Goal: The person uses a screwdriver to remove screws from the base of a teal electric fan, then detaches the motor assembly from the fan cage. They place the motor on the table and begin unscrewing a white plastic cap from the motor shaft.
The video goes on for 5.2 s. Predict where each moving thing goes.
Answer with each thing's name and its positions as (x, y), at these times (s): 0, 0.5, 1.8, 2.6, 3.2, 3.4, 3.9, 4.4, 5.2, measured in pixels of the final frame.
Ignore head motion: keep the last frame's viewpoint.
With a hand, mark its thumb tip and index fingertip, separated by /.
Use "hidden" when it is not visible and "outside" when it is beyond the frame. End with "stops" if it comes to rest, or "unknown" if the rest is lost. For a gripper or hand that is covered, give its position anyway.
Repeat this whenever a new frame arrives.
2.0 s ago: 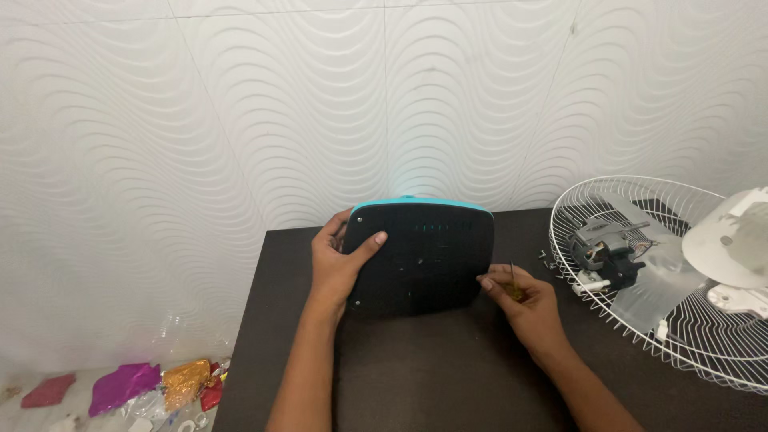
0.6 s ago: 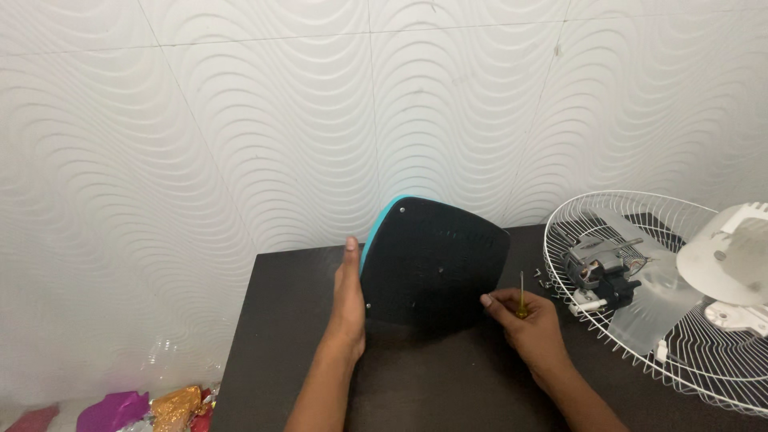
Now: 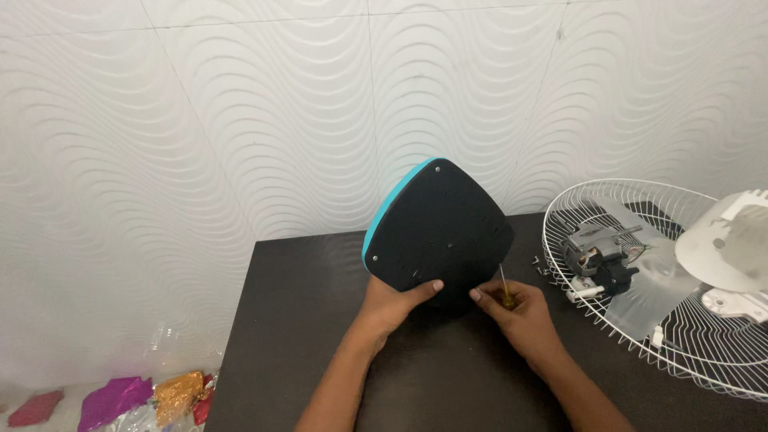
teal fan base with black bottom plate: (438, 234) (418, 214) (432, 222) (438, 224) (439, 221) (440, 223) (440, 223) (442, 223) (445, 217)
yellow-handled screwdriver: (506, 294) (505, 293) (494, 314) (487, 308) (481, 307) (476, 310) (475, 309) (476, 308) (498, 331)
left hand: (440, 286)/(416, 253) (433, 272)/(403, 248) (446, 290)/(421, 259) (448, 292)/(422, 258) (445, 291)/(423, 262) (445, 292)/(422, 261) (446, 291)/(428, 256) (446, 292)/(426, 256) (451, 287)/(427, 253)
right hand: (475, 295)/(474, 297) (481, 290)/(470, 286) (461, 312)/(460, 299) (459, 314)/(457, 306) (456, 311)/(457, 303) (454, 311)/(460, 302) (450, 312)/(459, 303) (451, 313)/(462, 301) (485, 333)/(485, 317)

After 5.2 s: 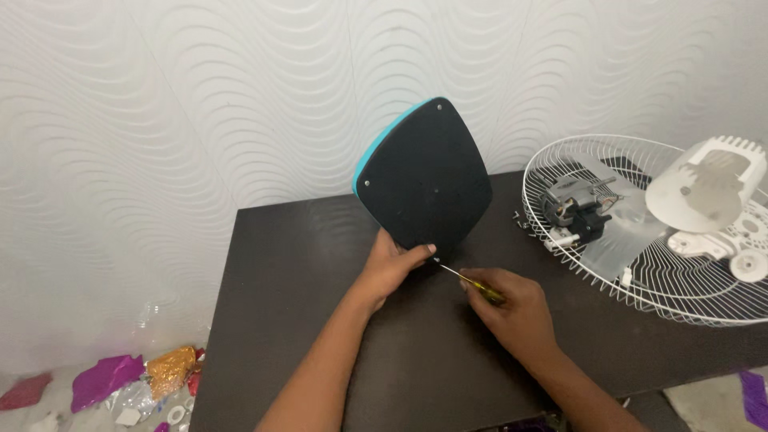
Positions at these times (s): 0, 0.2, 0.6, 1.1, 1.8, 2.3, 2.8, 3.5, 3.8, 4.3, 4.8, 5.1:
right hand: (465, 287)/(464, 272) (463, 285)/(462, 272) (466, 287)/(470, 276) (465, 289)/(465, 273) (462, 285)/(464, 270) (461, 289)/(474, 283) (465, 292)/(474, 280) (464, 290)/(475, 281) (467, 297)/(482, 274) (465, 285)/(477, 282) (467, 295)/(474, 283) (463, 290)/(472, 277)

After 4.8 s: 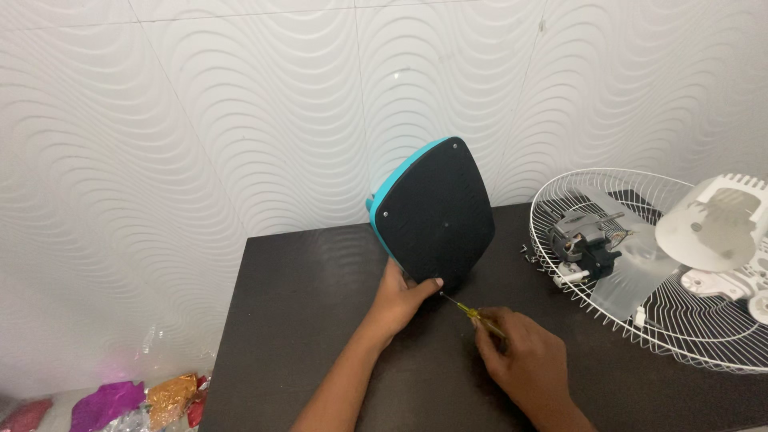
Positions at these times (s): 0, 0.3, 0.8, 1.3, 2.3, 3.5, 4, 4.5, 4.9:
yellow-handled screwdriver: (475, 316) (474, 315) (470, 317) (473, 314) (473, 315) (470, 304) (465, 303) (467, 306) (462, 297)
right hand: (478, 329)/(486, 316) (475, 324)/(484, 310) (474, 329)/(483, 318) (476, 323)/(484, 316) (469, 323)/(481, 307) (465, 302)/(479, 323) (474, 321)/(469, 300) (469, 299)/(461, 318) (481, 316)/(466, 294)

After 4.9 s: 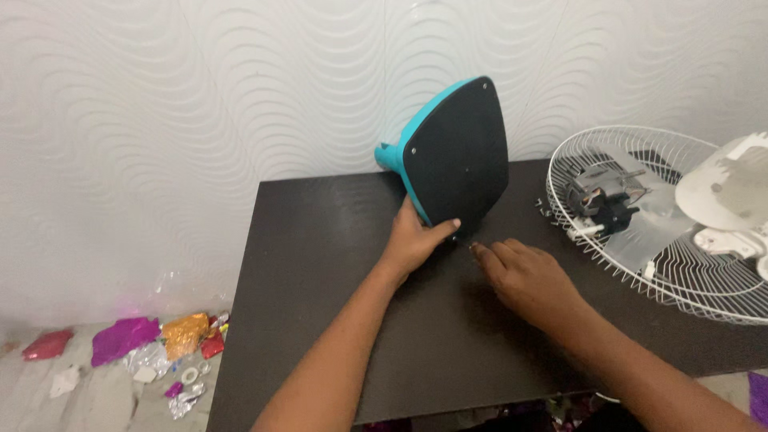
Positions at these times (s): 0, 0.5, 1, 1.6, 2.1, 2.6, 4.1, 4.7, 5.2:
teal fan base with black bottom plate: (451, 157) (451, 155) (450, 156) (442, 160) (397, 188) (395, 202) stops
yellow-handled screwdriver: (473, 248) (468, 250) (470, 249) (468, 251) (513, 262) (513, 264) (534, 294) (522, 266) (485, 263)
small silver screw: (455, 238) (448, 236) (447, 237) (444, 236) (380, 263) (377, 278) stops
left hand: (458, 220)/(434, 190) (453, 216)/(428, 186) (450, 218)/(427, 190) (447, 218)/(421, 190) (389, 245)/(361, 195) (360, 234)/(300, 206) (532, 214)/(534, 209) (499, 246)/(492, 241) (478, 244)/(475, 241)
right hand: (491, 268)/(478, 245) (469, 259)/(470, 248) (469, 248)/(469, 247) (473, 243)/(463, 257) (512, 271)/(518, 267) (516, 271)/(520, 268) (543, 300)/(546, 294) (518, 274)/(528, 263) (481, 255)/(483, 238)

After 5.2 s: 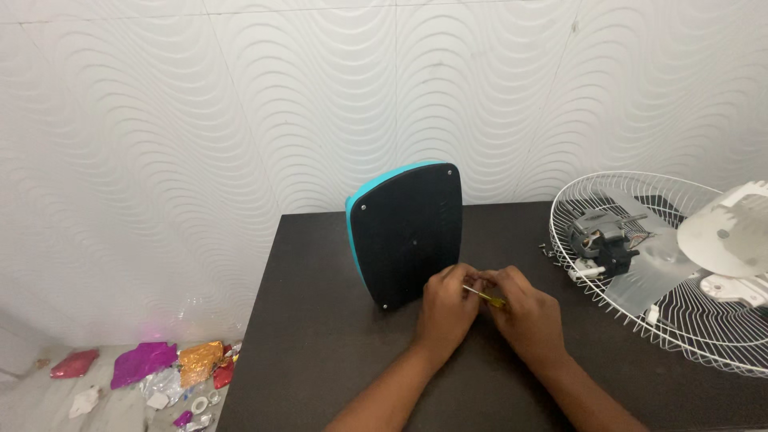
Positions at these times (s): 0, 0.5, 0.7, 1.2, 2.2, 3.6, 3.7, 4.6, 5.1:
teal fan base with black bottom plate: (406, 233) (406, 233) (406, 233) (401, 233) (476, 218) (455, 201) (456, 203) (466, 204) (463, 204)
yellow-handled screwdriver: (488, 299) (491, 293) (501, 288) (518, 282) (536, 278) (514, 283) (513, 284) (512, 281) (507, 284)
small silver screw: (385, 306) (385, 306) (385, 306) (380, 309) (408, 262) (396, 267) (397, 268) (405, 268) (409, 268)
left hand: (481, 280)/(478, 276) (480, 286)/(481, 282) (489, 285)/(486, 281) (367, 211)/(315, 201) (429, 241)/(426, 246) (467, 267)/(445, 247) (467, 267)/(443, 248) (471, 271)/(455, 252) (471, 272)/(446, 252)
right hand: (485, 291)/(487, 274) (487, 299)/(484, 279) (494, 293)/(494, 280) (496, 292)/(498, 284) (510, 280)/(512, 270) (492, 285)/(493, 278) stops

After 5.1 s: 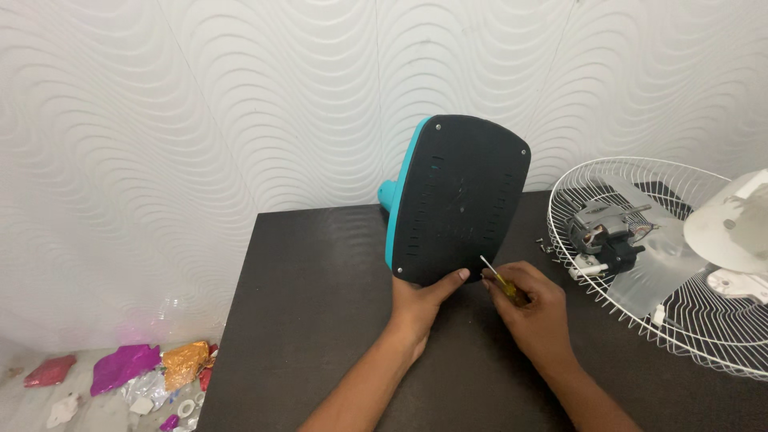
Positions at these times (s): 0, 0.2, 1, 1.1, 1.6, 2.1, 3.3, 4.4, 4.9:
teal fan base with black bottom plate: (455, 199) (457, 199) (451, 197) (439, 194) (426, 191) (430, 192) (441, 200) stops
yellow-handled screwdriver: (504, 283) (502, 285) (502, 286) (508, 277) (497, 286) (492, 287) (488, 292) (485, 293) (475, 289)
small silver screw: (400, 270) (402, 269) (397, 266) (390, 264) (381, 262) (387, 259) (405, 253) (407, 247) (411, 245)
small silver screw: (484, 276) (484, 275) (476, 271) (469, 267) (458, 261) (457, 265) (456, 274) (455, 276) (450, 277)
left hand: (466, 274)/(438, 251) (467, 273)/(440, 248) (463, 269)/(439, 246) (457, 265)/(429, 244) (444, 261)/(419, 239) (445, 259)/(430, 246) (448, 267)/(437, 267) (445, 267)/(433, 266) (445, 268)/(431, 264)
right hand: (488, 284)/(487, 275) (488, 284)/(486, 273) (486, 287)/(495, 272) (497, 278)/(502, 266) (487, 290)/(487, 274) (488, 290)/(487, 281) (481, 297)/(489, 290) (476, 303)/(492, 276) (479, 295)/(498, 298)

